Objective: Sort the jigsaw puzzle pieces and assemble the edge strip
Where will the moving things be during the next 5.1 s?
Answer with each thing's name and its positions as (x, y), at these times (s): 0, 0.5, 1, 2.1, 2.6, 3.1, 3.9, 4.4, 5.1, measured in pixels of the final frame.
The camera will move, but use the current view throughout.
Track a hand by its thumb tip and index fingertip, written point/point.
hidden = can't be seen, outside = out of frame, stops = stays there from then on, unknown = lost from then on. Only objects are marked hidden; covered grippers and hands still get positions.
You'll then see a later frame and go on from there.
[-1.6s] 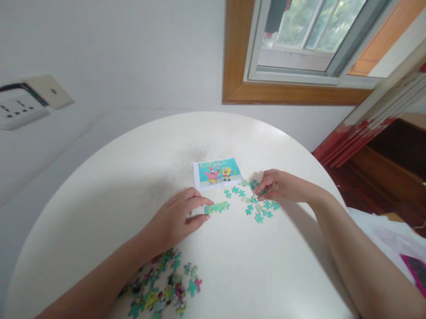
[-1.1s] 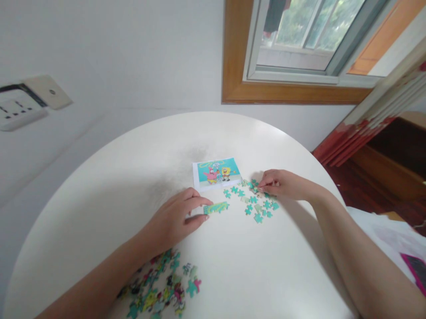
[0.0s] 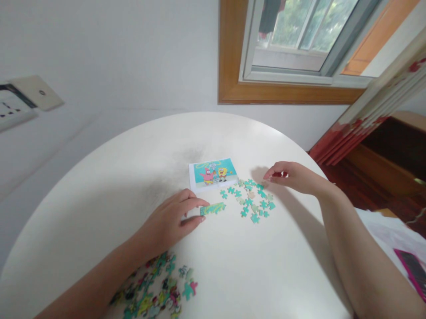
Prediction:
right hand: (269, 179)/(266, 182) (258, 198)/(250, 195) (256, 200)/(250, 198) (259, 188)/(260, 197) (267, 183)/(259, 185) (267, 182)/(251, 182) (270, 179)/(264, 181) (268, 175)/(263, 179) (278, 193)/(270, 195)

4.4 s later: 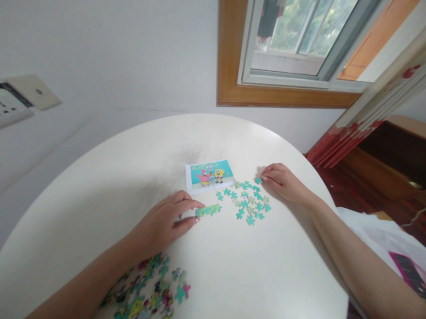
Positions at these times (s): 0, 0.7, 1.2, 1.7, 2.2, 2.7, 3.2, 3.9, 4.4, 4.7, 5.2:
left hand: (194, 217)/(203, 209) (195, 217)/(203, 209) (195, 217)/(202, 210) (195, 217)/(203, 209) (195, 217)/(202, 209) (195, 217)/(203, 209) (194, 217)/(203, 207) (175, 205)/(186, 198) (173, 210)/(183, 204) (170, 223)/(179, 219) (155, 257)/(163, 252)
right hand: (264, 178)/(259, 181) (273, 195)/(266, 197) (265, 198)/(254, 195) (253, 189)/(238, 183) (251, 184)/(236, 177) (254, 193)/(238, 189) (264, 180)/(251, 177) (219, 289)/(194, 278) (208, 295)/(185, 280) (206, 291)/(187, 279) (196, 288)/(186, 272)

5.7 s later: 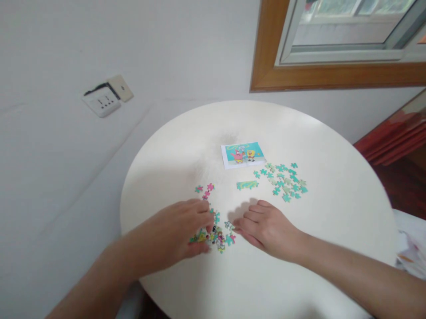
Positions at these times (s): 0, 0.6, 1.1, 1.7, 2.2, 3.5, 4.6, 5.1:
pale green patterned puzzle piece: hidden hidden hidden (260, 191) (261, 187) (261, 181) stops
left hand: (209, 243)/(210, 232) (211, 245)/(207, 244) (228, 226)/(220, 232) (257, 193)/(259, 196) (257, 185)/(263, 187) (235, 186)/(239, 177) (242, 187)/(242, 178) (243, 186)/(243, 178)
right hand: (238, 229)/(237, 227) (236, 235)/(234, 224) (248, 217)/(243, 218) (268, 190)/(263, 196) (268, 184)/(266, 196) (272, 184)/(264, 176) (263, 185)/(260, 178) (262, 185)/(258, 178)

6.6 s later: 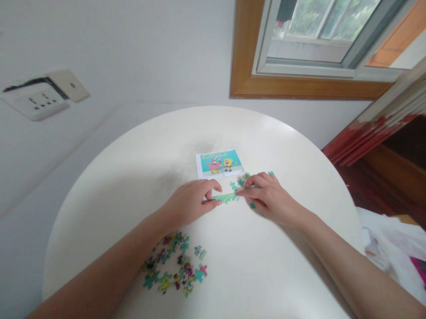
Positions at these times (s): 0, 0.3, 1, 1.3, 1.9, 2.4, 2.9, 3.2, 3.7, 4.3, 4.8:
left hand: (218, 202)/(219, 193) (217, 201)/(219, 193) (209, 192)/(217, 190) (210, 193)/(217, 190) (212, 197)/(218, 191) (212, 197)/(217, 191) (212, 197)/(217, 191) (212, 197)/(218, 191) (226, 207)/(238, 197) (217, 197)/(228, 185) (219, 202)/(225, 192)
right hand: (251, 197)/(235, 195) (251, 198)/(235, 196) (285, 159)/(283, 154) (281, 162)/(279, 156) (280, 162)/(278, 157) (280, 162)/(278, 157) (280, 163)/(278, 157) (279, 163)/(277, 158) (281, 162)/(278, 157) (284, 162)/(279, 157) (263, 187)/(256, 183)

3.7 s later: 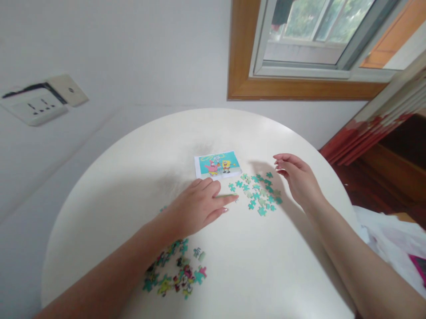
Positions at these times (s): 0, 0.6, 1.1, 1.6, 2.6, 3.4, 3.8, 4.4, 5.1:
teal puzzle edge piece: hidden hidden hidden (260, 186) (237, 196) (240, 198) stops
left hand: (225, 208)/(236, 198) (216, 199)/(226, 187) (218, 203)/(224, 193) (214, 203)/(224, 197) (212, 205)/(222, 198) (213, 206)/(223, 198) (214, 205)/(222, 198) (232, 217)/(240, 196) (228, 214)/(235, 196)
right hand: (278, 163)/(275, 158) (281, 163)/(276, 158) (261, 188)/(255, 184) (263, 189)/(258, 187) (241, 196)/(240, 196) (249, 199)/(241, 200) (255, 188)/(243, 187) (262, 189)/(251, 187) (257, 203)/(249, 193)

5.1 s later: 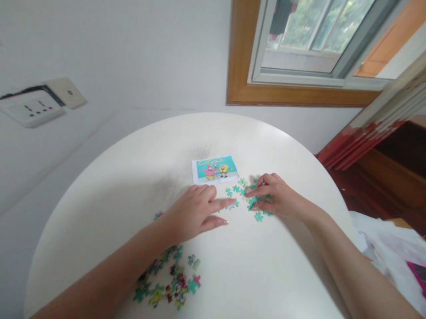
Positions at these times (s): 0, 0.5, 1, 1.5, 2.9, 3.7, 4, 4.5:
green puzzle edge strip: (228, 206) (219, 206) stops
left hand: (225, 220)/(232, 202) (202, 204)/(211, 193) (203, 215)/(212, 200) (203, 214)/(212, 199) (203, 207)/(212, 199) (201, 204)/(212, 199) stops
right hand: (254, 208)/(247, 198) (249, 206)/(244, 199) (256, 197)/(251, 192) (255, 196)/(250, 193) (250, 199)/(238, 198) (273, 174)/(264, 173) (277, 171)/(268, 170) (278, 171)/(269, 169)

